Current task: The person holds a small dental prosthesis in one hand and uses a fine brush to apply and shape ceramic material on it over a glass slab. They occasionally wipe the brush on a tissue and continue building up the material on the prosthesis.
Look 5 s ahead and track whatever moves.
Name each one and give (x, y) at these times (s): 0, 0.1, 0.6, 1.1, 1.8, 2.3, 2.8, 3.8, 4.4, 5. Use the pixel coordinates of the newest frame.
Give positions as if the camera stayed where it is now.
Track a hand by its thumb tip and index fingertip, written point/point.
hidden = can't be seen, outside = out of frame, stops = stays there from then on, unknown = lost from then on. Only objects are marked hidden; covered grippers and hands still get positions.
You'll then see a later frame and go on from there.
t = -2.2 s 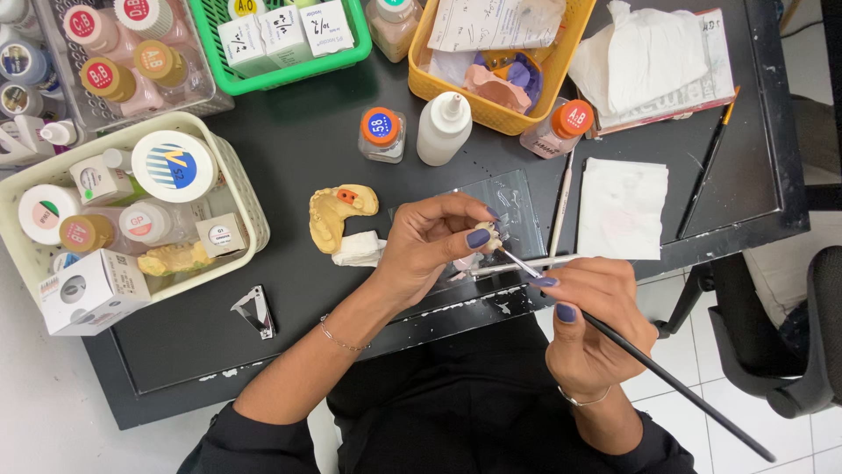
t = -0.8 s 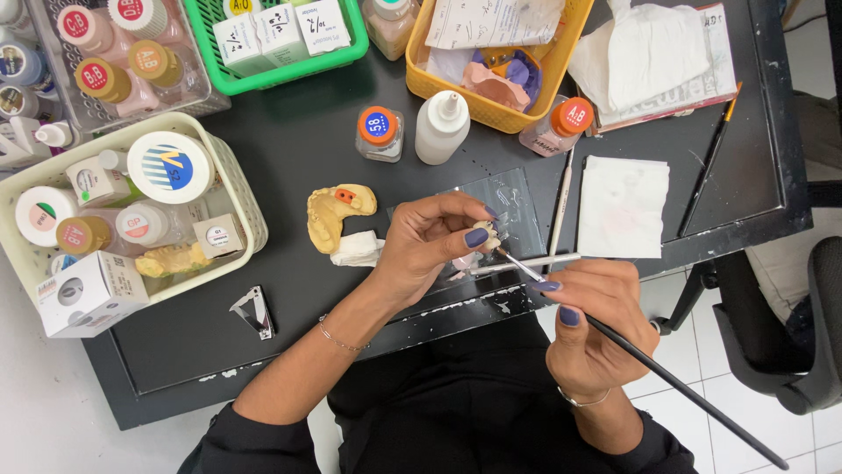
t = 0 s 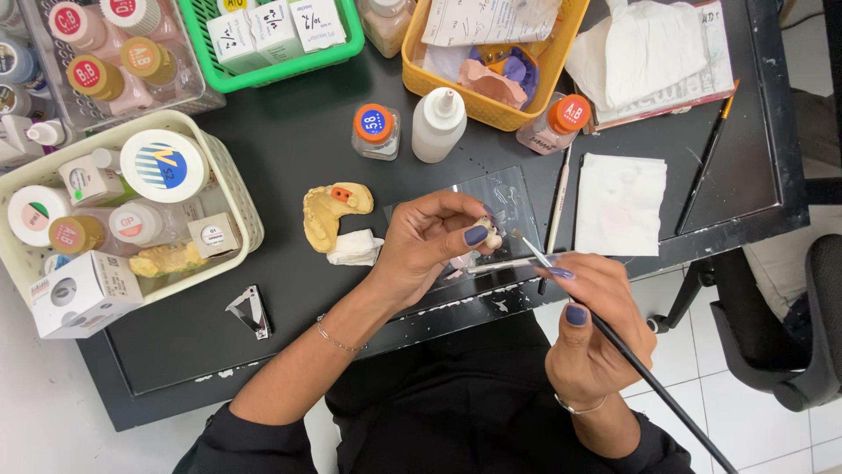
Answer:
long black-handled fine brush: (626, 354) (644, 362) (651, 363) (653, 363) (656, 364) (657, 366) (648, 368) (658, 363) (666, 361) (573, 309)
right hand: (570, 299)/(566, 275) (586, 317)/(571, 289) (568, 307)/(565, 280) (566, 303)/(558, 280) (572, 309)/(561, 282) (568, 309)/(557, 285) (560, 310)/(551, 285) (570, 307)/(558, 283) (585, 309)/(571, 285) (501, 269)/(501, 271)

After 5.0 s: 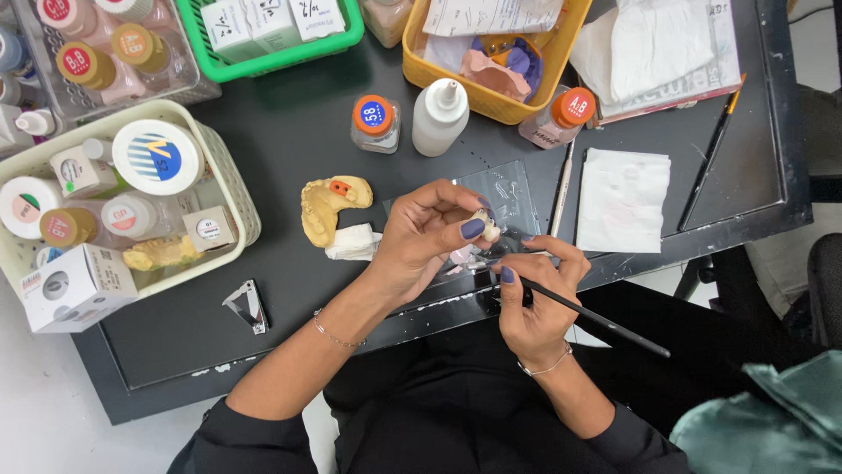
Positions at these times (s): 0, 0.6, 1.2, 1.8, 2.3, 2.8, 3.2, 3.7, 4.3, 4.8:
long black-handled fine brush: (572, 305) (572, 284) (579, 263) (582, 259) (638, 326) (628, 339) (634, 343) (634, 346) (640, 351) (642, 354)
right hand: (500, 265)/(500, 267) (497, 258)/(495, 261) (505, 246)/(502, 248) (526, 253)/(513, 255) (574, 286)/(562, 262) (555, 289)/(548, 269) (561, 292)/(554, 274) (555, 289)/(549, 272) (556, 296)/(549, 277) (553, 298)/(544, 278)

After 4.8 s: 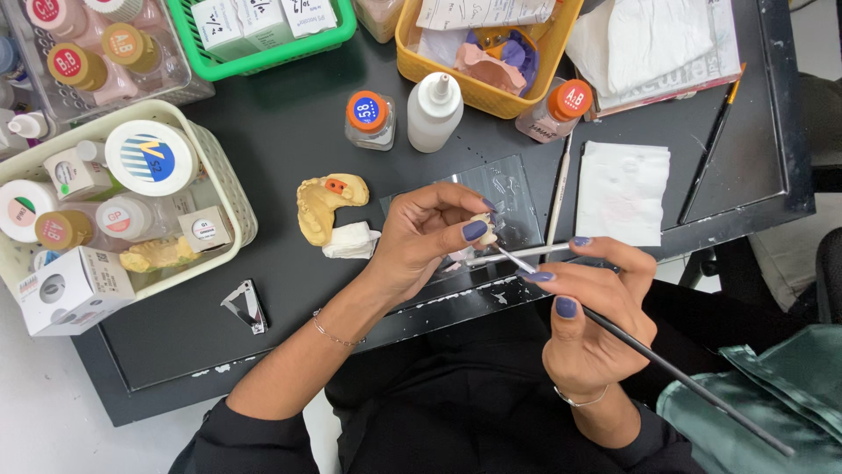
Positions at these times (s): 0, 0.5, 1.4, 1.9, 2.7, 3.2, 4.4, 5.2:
long black-handled fine brush: (643, 349) (637, 350) (639, 354) (631, 353) (610, 363) (622, 364) (631, 364) (575, 304)
right hand: (552, 294)/(544, 274) (552, 291)/(541, 275) (552, 298)/(544, 277) (548, 296)/(540, 277) (539, 297)/(538, 276) (547, 298)/(543, 280) (554, 302)/(549, 281) (516, 275)/(517, 265)

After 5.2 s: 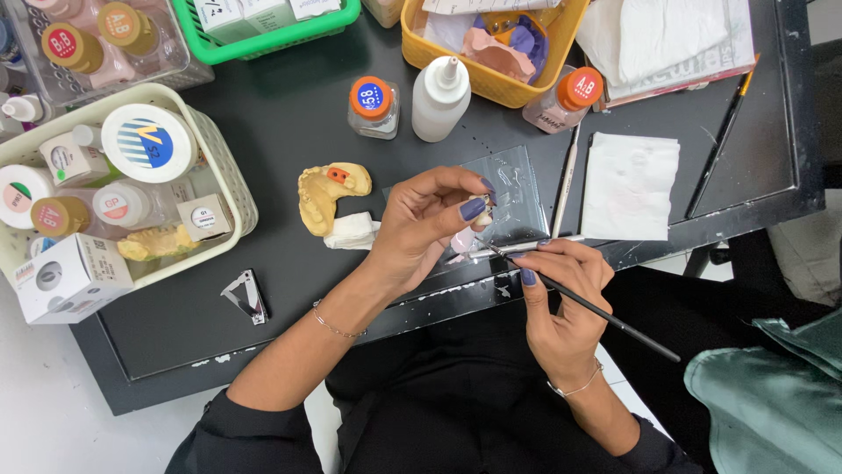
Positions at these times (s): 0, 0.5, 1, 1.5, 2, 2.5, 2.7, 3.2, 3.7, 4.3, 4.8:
long black-handled fine brush: (579, 299) (586, 289) (587, 281) (583, 278) (583, 262) (665, 274) (666, 303) (635, 329) (634, 332) (639, 334) (642, 336)
left hand: (470, 210)/(480, 189) (471, 211)/(479, 191) (470, 211)/(478, 190) (473, 212)/(480, 192) (470, 210)/(478, 190) (471, 212)/(481, 187) (476, 221)/(485, 200) (480, 226)/(487, 203) stops
right hand: (520, 269)/(521, 258) (525, 261)/(527, 253) (520, 255)/(528, 248) (515, 254)/(524, 247) (516, 247)/(523, 238) (619, 272)/(600, 261) (618, 294)/(613, 270) (572, 294)/(585, 276) stops

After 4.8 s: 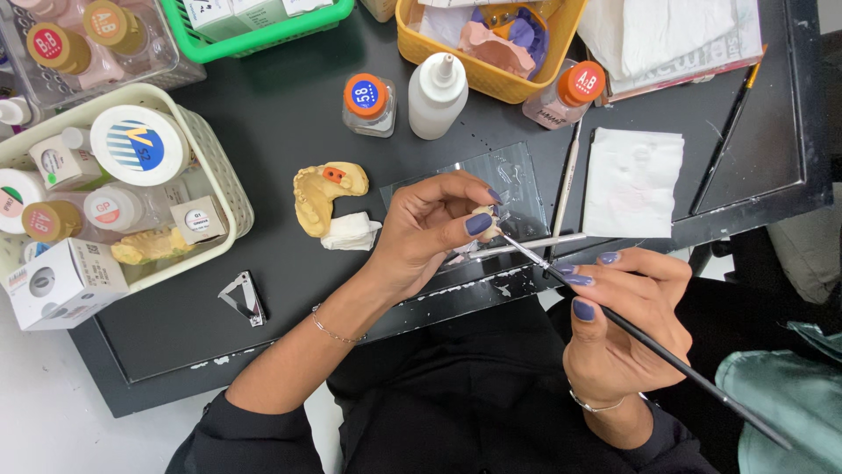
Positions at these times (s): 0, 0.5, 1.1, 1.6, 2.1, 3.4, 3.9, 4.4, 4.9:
long black-handled fine brush: (645, 338) (646, 337) (649, 338) (649, 340) (652, 340) (663, 352) (653, 352) (658, 351) (637, 323)
right hand: (571, 291)/(585, 275) (569, 291)/(584, 275) (573, 289)/(585, 273) (574, 290)/(584, 275) (576, 293)/(584, 277) (584, 290)/(591, 279) (571, 295)/(577, 281) (579, 295)/(586, 283) (574, 272)/(576, 263)

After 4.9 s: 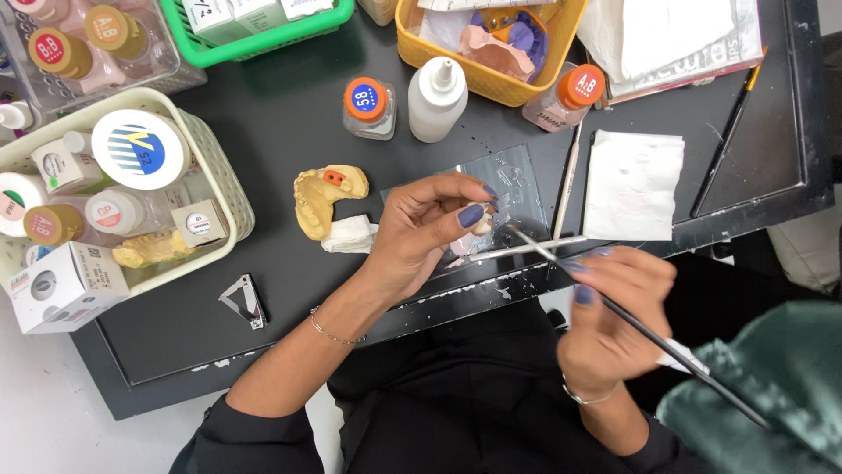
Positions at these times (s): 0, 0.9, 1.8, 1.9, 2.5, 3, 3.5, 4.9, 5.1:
long black-handled fine brush: (638, 325) (599, 267) (592, 256) (595, 255) (671, 295) (662, 301) (644, 337) (611, 345) (609, 348)
right hand: (574, 274)/(576, 265) (532, 246)/(539, 243) (525, 241)/(533, 235) (534, 242)/(538, 237) (612, 273)/(596, 260) (616, 279)/(630, 270) (582, 293)/(582, 268) (548, 289)/(551, 277) (541, 292)/(545, 281)

